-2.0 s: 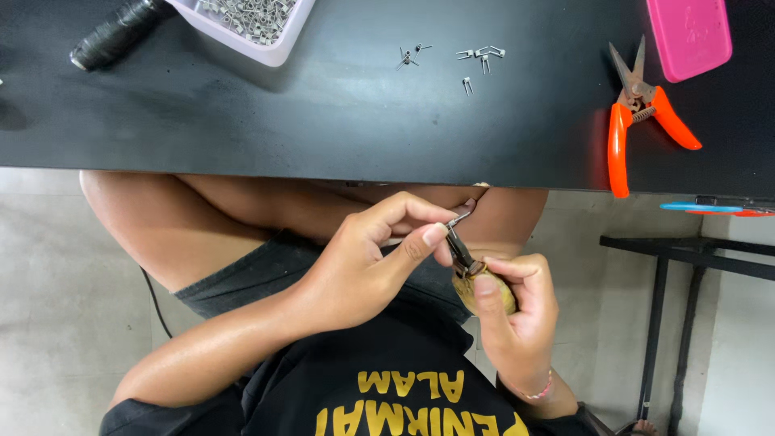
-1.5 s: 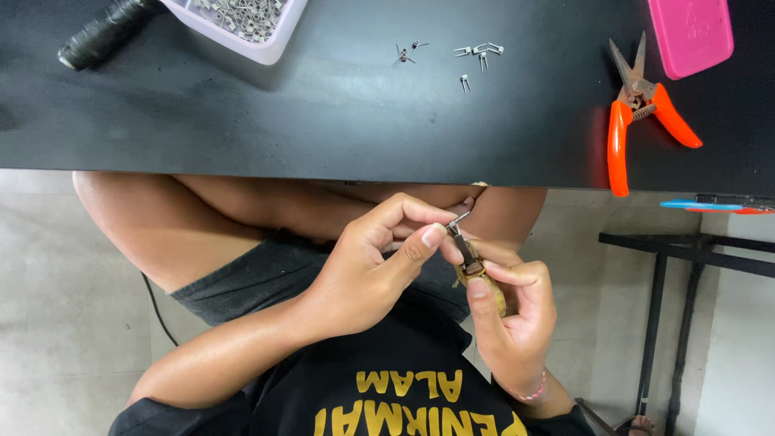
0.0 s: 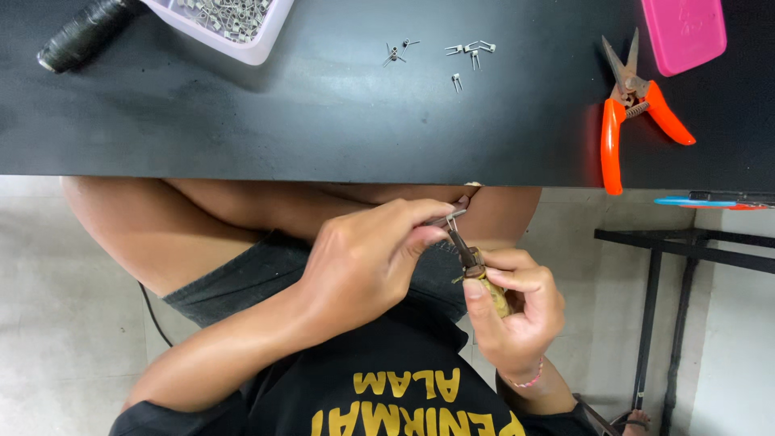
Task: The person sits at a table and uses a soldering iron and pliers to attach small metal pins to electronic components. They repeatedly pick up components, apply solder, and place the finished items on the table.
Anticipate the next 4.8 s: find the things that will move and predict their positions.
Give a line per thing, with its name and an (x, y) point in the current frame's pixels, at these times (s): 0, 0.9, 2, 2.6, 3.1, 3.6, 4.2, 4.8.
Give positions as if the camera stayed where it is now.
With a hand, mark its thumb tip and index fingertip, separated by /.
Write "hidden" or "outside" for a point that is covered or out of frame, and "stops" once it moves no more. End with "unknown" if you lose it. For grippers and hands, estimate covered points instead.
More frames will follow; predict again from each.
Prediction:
small red-handled screwdriver: (446, 217) (451, 213) (462, 238) (446, 236) (464, 233) (449, 229) (443, 232) (426, 235)
small two-legged wire coil: (452, 220) (445, 220) (456, 237) (447, 237) (456, 236) (449, 231) (452, 230) (461, 227)
left hand: (437, 234)/(448, 209) (423, 207)/(439, 203) (450, 247)/(444, 235) (430, 229)/(459, 242) (450, 245)/(453, 223) (433, 228)/(449, 219) (434, 230)/(454, 221) (452, 241)/(460, 215)
right hand: (470, 284)/(495, 282) (475, 291)/(495, 289) (487, 293)/(501, 289) (484, 287)/(500, 282) (487, 284)/(503, 283) (477, 279)/(493, 277) (477, 280)/(492, 281) (483, 284)/(499, 281)

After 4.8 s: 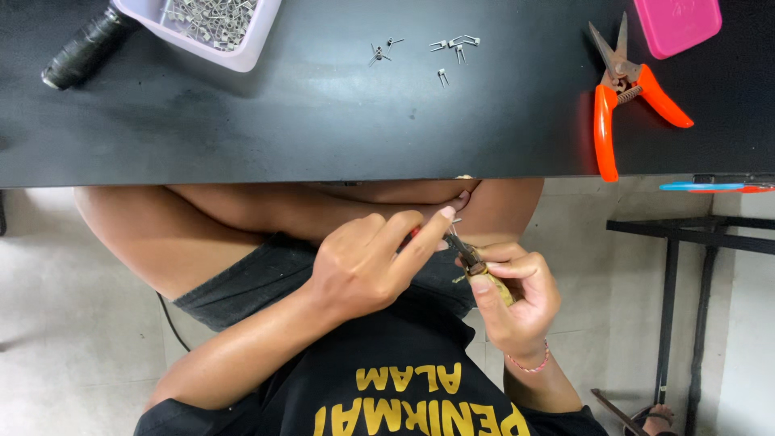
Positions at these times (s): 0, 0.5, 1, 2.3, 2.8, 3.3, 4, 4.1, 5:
pliers with yellow wrapped handles: (476, 268) (477, 274) (477, 276) (480, 308) (479, 300) (483, 277) (468, 296) stops
small red-handled screwdriver: (415, 231) (406, 239) (401, 240) (438, 292) hidden hidden (379, 253) (382, 250) (398, 247)
small two-legged wire coil: (452, 223) (450, 228) (448, 233) (436, 293) (427, 288) (433, 278) (440, 264) (442, 258) (451, 247)
left hand: (441, 237)/(448, 210) (439, 231)/(437, 220) (438, 233)/(436, 231) (430, 284)/(427, 281) (417, 280)/(421, 289) (412, 264)/(420, 216) (431, 250)/(432, 262) (435, 246)/(435, 258) (444, 236)/(442, 244)
right hand: (478, 278)/(494, 275) (480, 282)/(495, 282) (478, 288)/(495, 285) (482, 326)/(495, 313) (475, 318)/(494, 306) (482, 289)/(497, 281) (479, 313)/(491, 305) (477, 313)/(490, 301) (473, 305)/(490, 296)

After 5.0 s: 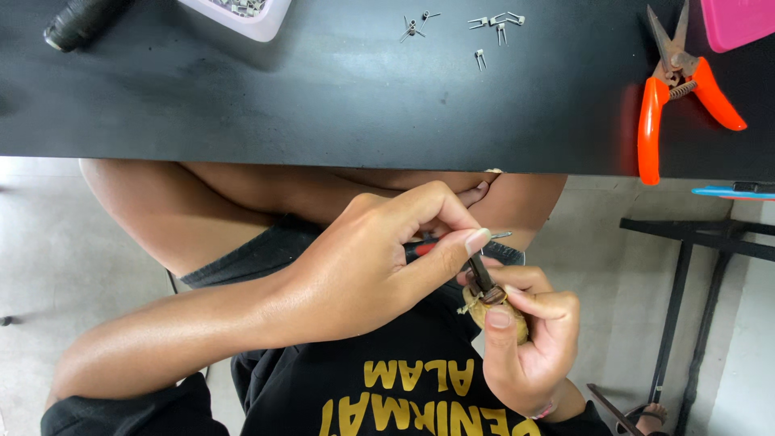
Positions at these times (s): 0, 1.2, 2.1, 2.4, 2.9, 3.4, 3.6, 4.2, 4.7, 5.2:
pliers with yellow wrapped handles: (490, 297) (511, 314) (512, 389) (516, 362) (514, 344) (515, 352) (509, 344) (475, 257) (483, 260) (483, 260)
small red-handled screwdriver: (425, 249) (393, 295) (426, 304) (427, 297) (427, 294) (419, 302) (419, 298) (395, 281) (406, 245) (456, 163)
orange-handled snips: (676, 73) (676, 73) (676, 73) (676, 73) (676, 73) (676, 73) (676, 73) (676, 73) (679, 69) (540, 192)
small two-legged wire coil: (480, 251) (433, 345) (467, 339) (461, 346) (463, 325) (459, 313) (457, 308) (452, 293) (472, 254) (528, 146)
left hand: (479, 242)/(473, 249) (429, 341)/(454, 293) (465, 343)/(469, 332) (455, 339)/(469, 340) (459, 342)/(484, 325) (446, 347)/(472, 339) (445, 336)/(455, 334) (448, 292)/(448, 285) (454, 250)/(459, 246) (507, 137)/(508, 154)
right hand: (497, 313)/(515, 303) (554, 325)/(519, 279) (472, 347)/(518, 376) (482, 357)/(506, 342) (465, 333)/(487, 326) (469, 345)/(491, 333) (463, 341)/(487, 328) (464, 255)/(481, 224) (653, 107)/(731, 65) (558, 242)/(560, 158)

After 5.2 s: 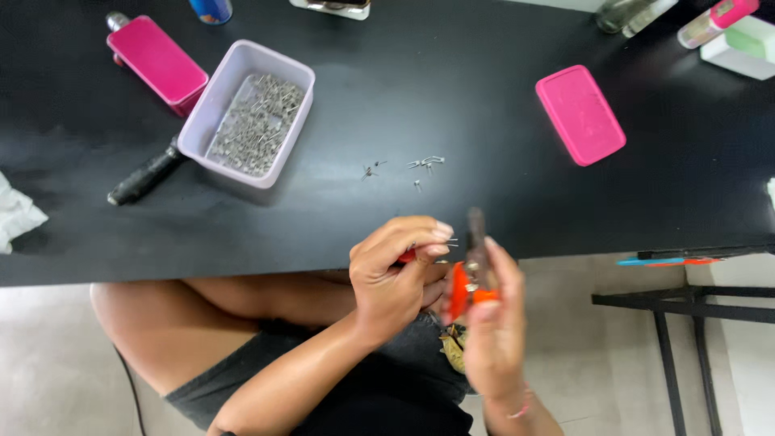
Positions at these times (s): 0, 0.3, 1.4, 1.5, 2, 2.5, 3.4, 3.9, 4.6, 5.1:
small red-handled screwdriver: (407, 257) (410, 253) (406, 246) (395, 251) (361, 245) (353, 329) (372, 319) (371, 327) (358, 351) (337, 312)
orange-handled snips: (475, 272) (456, 281) (481, 279) (522, 258) (560, 190) stops
small two-legged wire coil: (452, 241) (452, 237) (452, 234) (441, 235) (398, 237) (398, 237) (398, 237) (416, 167) stops
left hand: (438, 236)/(440, 247) (441, 232)/(444, 237) (442, 233)/(446, 233) (426, 245)/(433, 245) (385, 230)/(389, 207) (389, 327)/(401, 311) (401, 321)/(409, 310) (399, 331)/(407, 321) (387, 354)/(398, 342) (365, 310)/(358, 292)
right hand: (488, 306)/(484, 246) (465, 312)/(474, 262) (493, 298)/(496, 247) (522, 284)/(539, 237) (542, 207)/(550, 171) (425, 256)/(409, 244) (420, 249)/(410, 237) (408, 194)/(402, 178) (375, 212)/(375, 212) (410, 269)/(409, 271)

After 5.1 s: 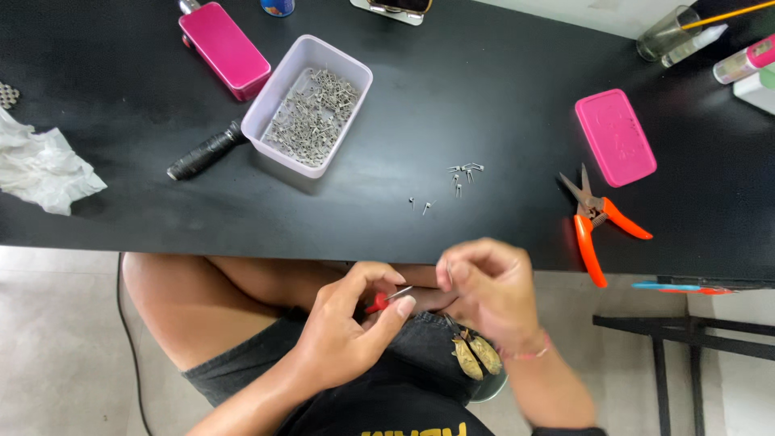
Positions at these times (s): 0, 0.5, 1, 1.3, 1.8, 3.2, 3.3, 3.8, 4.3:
pliers with yellow wrapped handles: (470, 349) (470, 349) (470, 349) (470, 349) (468, 348) (483, 340) stops
small red-handled screwdriver: (379, 302) (428, 326) (458, 308) (474, 299) (476, 300) (414, 293) (458, 286) (466, 292) (470, 291)
small two-legged wire coil: hidden (462, 325) (464, 325) (472, 302) (471, 305) (449, 285) (451, 293) (456, 298) (462, 296)
left hand: (407, 303)/(399, 285) (434, 330)/(435, 323) (454, 324)/(455, 313) (468, 292)/(466, 310) (469, 297)/(468, 300) (437, 288)/(436, 257) (444, 291)/(446, 292) (453, 302)/(457, 298) (455, 303)/(461, 300)
right hand: (453, 268)/(449, 270) (471, 323)/(463, 320) (473, 321)/(457, 314) (612, 333)/(702, 329) (459, 355)/(463, 323) (490, 347)/(492, 342) (491, 348)/(489, 340) (486, 354)/(496, 344) (484, 350)/(494, 343)

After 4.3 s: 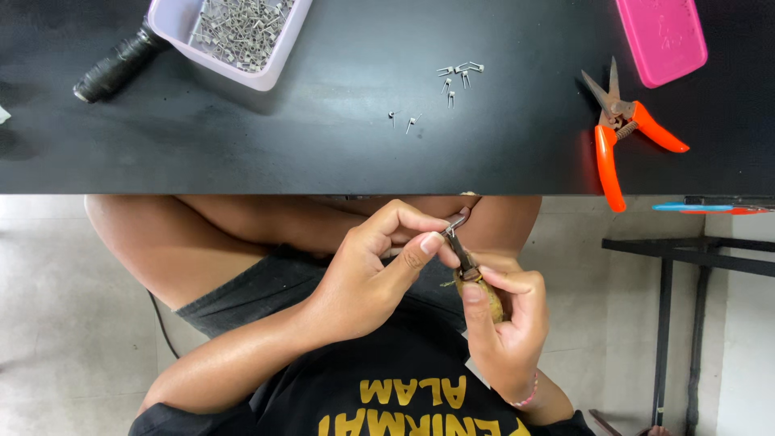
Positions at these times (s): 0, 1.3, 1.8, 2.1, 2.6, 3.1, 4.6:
small red-handled screwdriver: (454, 224) (452, 216) (443, 223) (417, 227) (441, 224) (459, 245) (419, 242)
left hand: (435, 239)/(444, 235) (437, 216)/(444, 211) (448, 235)/(442, 196) (447, 231)/(444, 209) (414, 225)/(432, 221) (448, 258)/(446, 242) (441, 252)/(432, 217)
right hand: (472, 289)/(485, 280) (469, 289)/(490, 286) (470, 294)/(490, 293) (470, 296)/(489, 295) (470, 298)/(490, 295) (484, 299)/(502, 294) (481, 288)/(496, 285)

